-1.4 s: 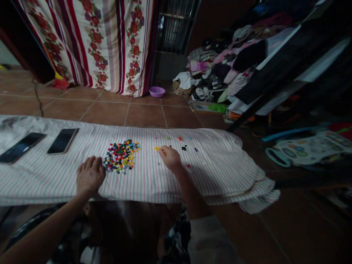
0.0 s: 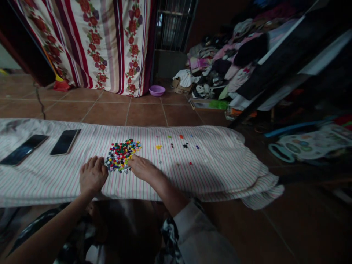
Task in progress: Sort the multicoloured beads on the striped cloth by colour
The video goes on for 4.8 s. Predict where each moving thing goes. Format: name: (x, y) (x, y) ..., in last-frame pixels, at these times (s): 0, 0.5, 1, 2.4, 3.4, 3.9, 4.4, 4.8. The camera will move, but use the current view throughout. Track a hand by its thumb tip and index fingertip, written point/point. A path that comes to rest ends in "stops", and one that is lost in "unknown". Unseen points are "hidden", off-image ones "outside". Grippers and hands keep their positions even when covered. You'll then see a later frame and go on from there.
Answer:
right hand: (133, 165)/(129, 168) (133, 165)/(128, 167) (130, 166)/(127, 167) (159, 165)/(153, 166) (158, 169)/(154, 166) (148, 160)/(143, 161) (132, 161)/(129, 164) (125, 160)/(122, 163)

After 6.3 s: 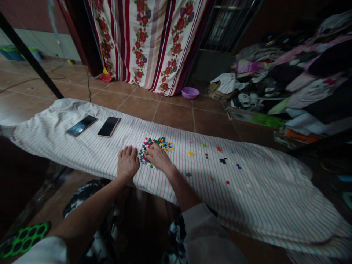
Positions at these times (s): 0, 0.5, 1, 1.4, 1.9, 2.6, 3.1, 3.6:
right hand: (148, 155)/(146, 154) (150, 154)/(147, 154) (150, 153)/(147, 151) (161, 153)/(157, 151) (217, 165)/(212, 161) (250, 191)/(243, 187) (244, 191)/(238, 188) (246, 191)/(238, 187)

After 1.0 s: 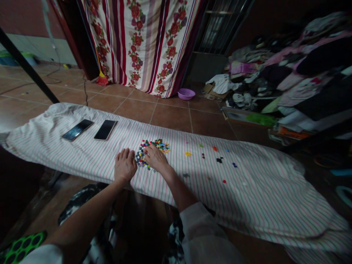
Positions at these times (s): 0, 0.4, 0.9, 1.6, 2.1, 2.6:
right hand: (147, 155)/(144, 153) (159, 155)/(155, 152) (214, 165)/(209, 161) (247, 189)/(240, 185) (241, 190)/(235, 186) (243, 190)/(235, 185)

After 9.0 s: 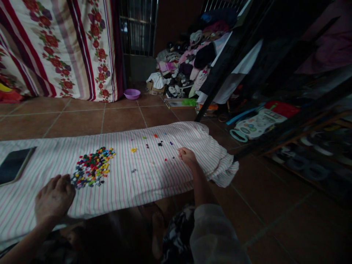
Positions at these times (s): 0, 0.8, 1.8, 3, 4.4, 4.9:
right hand: (181, 152)/(177, 152) (164, 158)/(160, 158) (150, 166)/(145, 167) (163, 163)/(157, 162) (176, 158)/(171, 155) (176, 160)/(171, 159)

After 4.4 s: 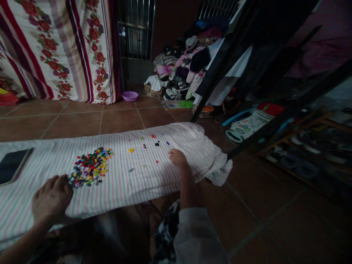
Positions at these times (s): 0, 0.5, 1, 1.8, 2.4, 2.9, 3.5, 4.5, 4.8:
right hand: (172, 157)/(168, 154) (172, 160)/(167, 158) (183, 151)/(181, 148) (182, 153)/(177, 150) (163, 145)/(159, 142) (156, 136)/(154, 134) (155, 135)/(152, 135) (147, 140)/(141, 140) (145, 139)/(140, 139)

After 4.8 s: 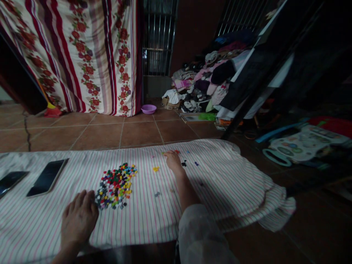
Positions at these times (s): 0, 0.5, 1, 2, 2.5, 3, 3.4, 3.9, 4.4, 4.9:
right hand: (169, 157)/(162, 156) (182, 156)/(174, 153) (185, 165)/(179, 161) (195, 163)/(189, 160) (199, 167)/(192, 164) (199, 165)/(193, 163) (191, 158)/(186, 155) (154, 169)/(151, 170) (155, 172)/(151, 173) (143, 169)/(139, 171)

